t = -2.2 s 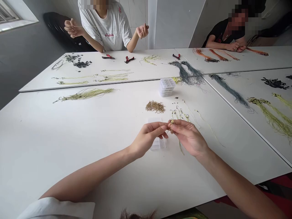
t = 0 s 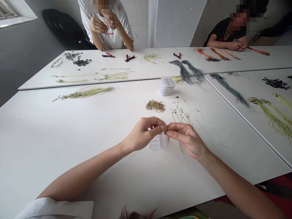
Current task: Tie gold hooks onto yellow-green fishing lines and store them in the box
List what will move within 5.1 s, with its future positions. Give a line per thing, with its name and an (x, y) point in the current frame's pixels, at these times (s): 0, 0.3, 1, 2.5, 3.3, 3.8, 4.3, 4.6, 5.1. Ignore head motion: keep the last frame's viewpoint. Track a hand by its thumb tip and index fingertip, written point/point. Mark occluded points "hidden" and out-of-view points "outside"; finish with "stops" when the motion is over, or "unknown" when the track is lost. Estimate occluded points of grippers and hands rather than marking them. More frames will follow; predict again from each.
coiled yellow-green fishing line with gold hook: (166, 130) (166, 129) (165, 130) (168, 128) (171, 126) (170, 125) (169, 125) (171, 127) (171, 127)
left hand: (166, 126)/(167, 131) (165, 128)/(168, 131) (163, 130)/(164, 134) (164, 123)/(167, 126) (171, 131)/(175, 132) (171, 131)/(173, 138) (170, 131)/(172, 138) (169, 132)/(175, 134) (168, 134)/(176, 134)
right hand: (168, 133)/(167, 135) (168, 133)/(167, 135) (166, 134)/(165, 136) (169, 131)/(168, 133) (172, 126)/(172, 127) stops

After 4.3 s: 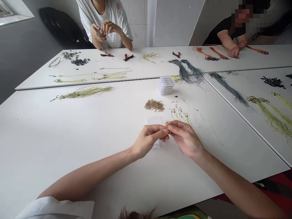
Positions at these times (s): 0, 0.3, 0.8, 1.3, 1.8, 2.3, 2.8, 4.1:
coiled yellow-green fishing line with gold hook: (168, 125) (169, 126) (170, 127) (176, 122) (168, 128) (165, 130) stops
left hand: (169, 131)/(171, 138) (167, 132)/(173, 134) (167, 134)/(175, 133) (168, 134)/(169, 139) (163, 121)/(162, 126) (163, 123)/(163, 128) (159, 122)/(167, 116) (158, 125)/(167, 122)
right hand: (170, 126)/(170, 130) (171, 125)/(171, 128) (171, 125)/(171, 129) (179, 119)/(179, 121) (169, 130)/(169, 131) (166, 134)/(166, 136) (167, 133)/(167, 136) (167, 135)/(167, 138)

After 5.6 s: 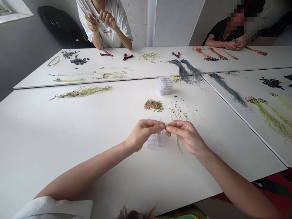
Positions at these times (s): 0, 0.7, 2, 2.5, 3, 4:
coiled yellow-green fishing line with gold hook: (166, 127) (172, 124) (173, 123) (171, 123) (169, 124) (171, 121)
left hand: (166, 125)/(168, 131) (165, 139)/(164, 144) (158, 138)/(160, 141) (170, 128)/(174, 134) (169, 127)/(170, 137) (162, 128)/(160, 134)
right hand: (168, 128)/(167, 131) (173, 122)/(173, 124) (175, 122)/(174, 123) (173, 123)/(172, 126) (171, 124)/(170, 126) (173, 123)/(173, 125)

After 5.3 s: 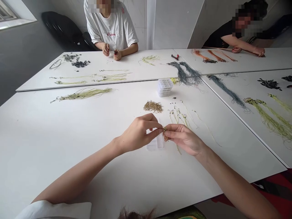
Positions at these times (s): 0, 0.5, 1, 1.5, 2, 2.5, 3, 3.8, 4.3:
coiled yellow-green fishing line with gold hook: (164, 131) (164, 131) (166, 128) (164, 129) (167, 126) (168, 125) (167, 126) (164, 127) (164, 127)
left hand: (161, 130)/(165, 132) (164, 131)/(165, 136) (165, 127)/(170, 131) (165, 129)/(165, 129) (162, 127)/(164, 137) (166, 130)/(170, 140) (168, 132)/(171, 139) (165, 131)/(166, 138) (165, 132)/(167, 139)
right hand: (166, 134)/(165, 136) (166, 134)/(165, 137) (167, 131)/(165, 133) (165, 131)/(164, 135) (168, 128)/(168, 132) (169, 127)/(167, 130) (169, 128)/(168, 130) (166, 129)/(163, 129) (166, 129)/(164, 129)

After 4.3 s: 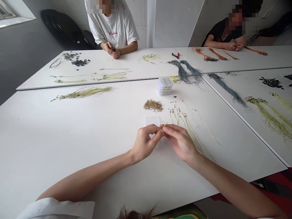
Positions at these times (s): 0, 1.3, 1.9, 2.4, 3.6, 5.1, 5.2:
coiled yellow-green fishing line with gold hook: (163, 125) (165, 126) (164, 126) (164, 133) (155, 143) stops
left hand: (165, 131)/(167, 138) (164, 129)/(166, 139) (164, 130)/(166, 138) (163, 136)/(169, 128) (153, 145)/(156, 149) stops
right hand: (165, 128)/(164, 128) (166, 127)/(166, 131) (165, 128)/(163, 130) (165, 136)/(163, 139) (156, 147)/(158, 140) (156, 147)/(152, 144) (157, 146)/(152, 145)

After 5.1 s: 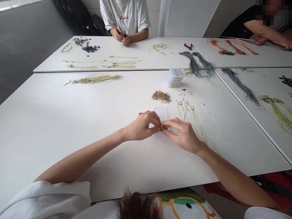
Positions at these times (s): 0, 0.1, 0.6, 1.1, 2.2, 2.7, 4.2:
left hand: (160, 128)/(164, 133) (160, 128)/(163, 132) (162, 128)/(163, 131) (162, 124)/(160, 130) (160, 123)/(156, 130) (160, 124)/(158, 128) (161, 124)/(161, 126)
right hand: (163, 131)/(159, 128) (164, 131)/(159, 129) (165, 127)/(163, 130) (169, 129)/(163, 126) (166, 124)/(164, 129) stops

